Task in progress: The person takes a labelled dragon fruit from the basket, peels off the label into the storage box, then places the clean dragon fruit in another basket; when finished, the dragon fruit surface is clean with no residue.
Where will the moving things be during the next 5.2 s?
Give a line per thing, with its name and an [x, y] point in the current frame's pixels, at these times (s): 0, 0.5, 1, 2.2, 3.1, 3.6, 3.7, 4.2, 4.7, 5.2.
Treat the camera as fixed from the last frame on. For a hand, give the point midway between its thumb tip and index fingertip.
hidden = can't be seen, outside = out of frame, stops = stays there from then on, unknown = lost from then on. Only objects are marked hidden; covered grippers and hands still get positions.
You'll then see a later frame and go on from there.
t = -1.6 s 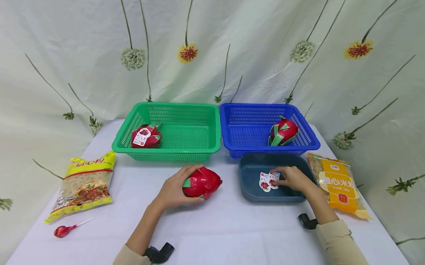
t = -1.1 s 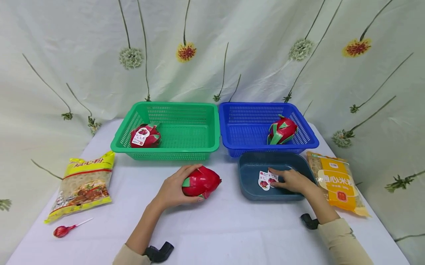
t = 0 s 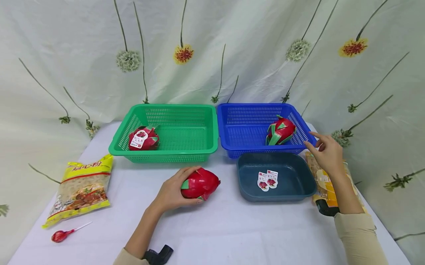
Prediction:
red dragon fruit: [201, 184] [200, 184] [217, 168] [249, 124] [250, 132] [251, 132] stops
left hand: [193, 183] [193, 183] [210, 166] [242, 114] [246, 125] [245, 124] [245, 122] [244, 122] [210, 111] [111, 141]

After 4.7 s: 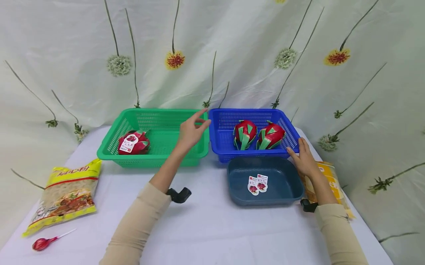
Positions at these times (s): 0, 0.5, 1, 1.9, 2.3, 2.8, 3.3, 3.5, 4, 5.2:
red dragon fruit: [134, 144] [134, 144] [134, 144] [134, 144] [132, 145] [132, 144] [150, 144] [159, 143] [159, 143] [159, 139]
white fruit sticker label: [129, 143] [129, 143] [129, 143] [129, 143] [128, 145] [129, 144] [149, 144] [161, 141] [161, 140] [164, 133]
left hand: [201, 115] [100, 145] [103, 152] stops
right hand: [285, 143] [285, 143] [244, 155] [130, 115] [126, 130] [123, 134] [139, 135] [149, 134] [148, 136] [156, 136]

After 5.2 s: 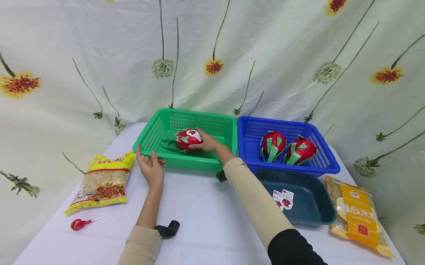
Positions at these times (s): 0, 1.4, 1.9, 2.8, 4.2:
red dragon fruit: [188, 140] [232, 162] [215, 201] [216, 202] [216, 199]
white fruit sticker label: [194, 135] [242, 165] [223, 199] [226, 203] [223, 199]
left hand: [138, 148] [140, 147] [138, 146] [139, 147] [208, 197]
right hand: [185, 136] [233, 164] [215, 202] [220, 204] [228, 195]

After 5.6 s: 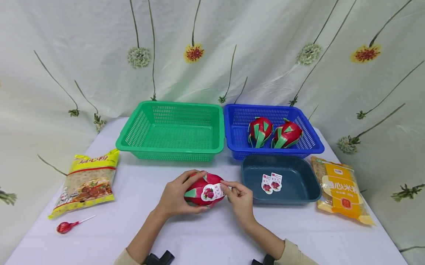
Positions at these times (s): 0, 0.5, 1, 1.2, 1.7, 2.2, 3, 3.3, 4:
white fruit sticker label: [212, 192] [212, 190] [244, 182] [271, 181] [279, 183] [276, 185] [273, 182] stops
right hand: [213, 184] [215, 186] [247, 175] [273, 169] [271, 174] [263, 176] [261, 178] stops

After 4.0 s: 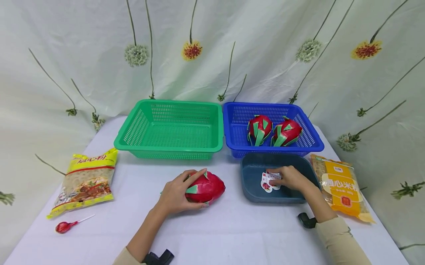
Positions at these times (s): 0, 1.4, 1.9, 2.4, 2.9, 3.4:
red dragon fruit: [206, 188] [205, 188] [216, 171] [274, 118] [284, 133] [284, 133]
left hand: [198, 187] [197, 187] [207, 169] [264, 114] [274, 130] [272, 132]
right hand: [259, 176] [303, 138] unknown

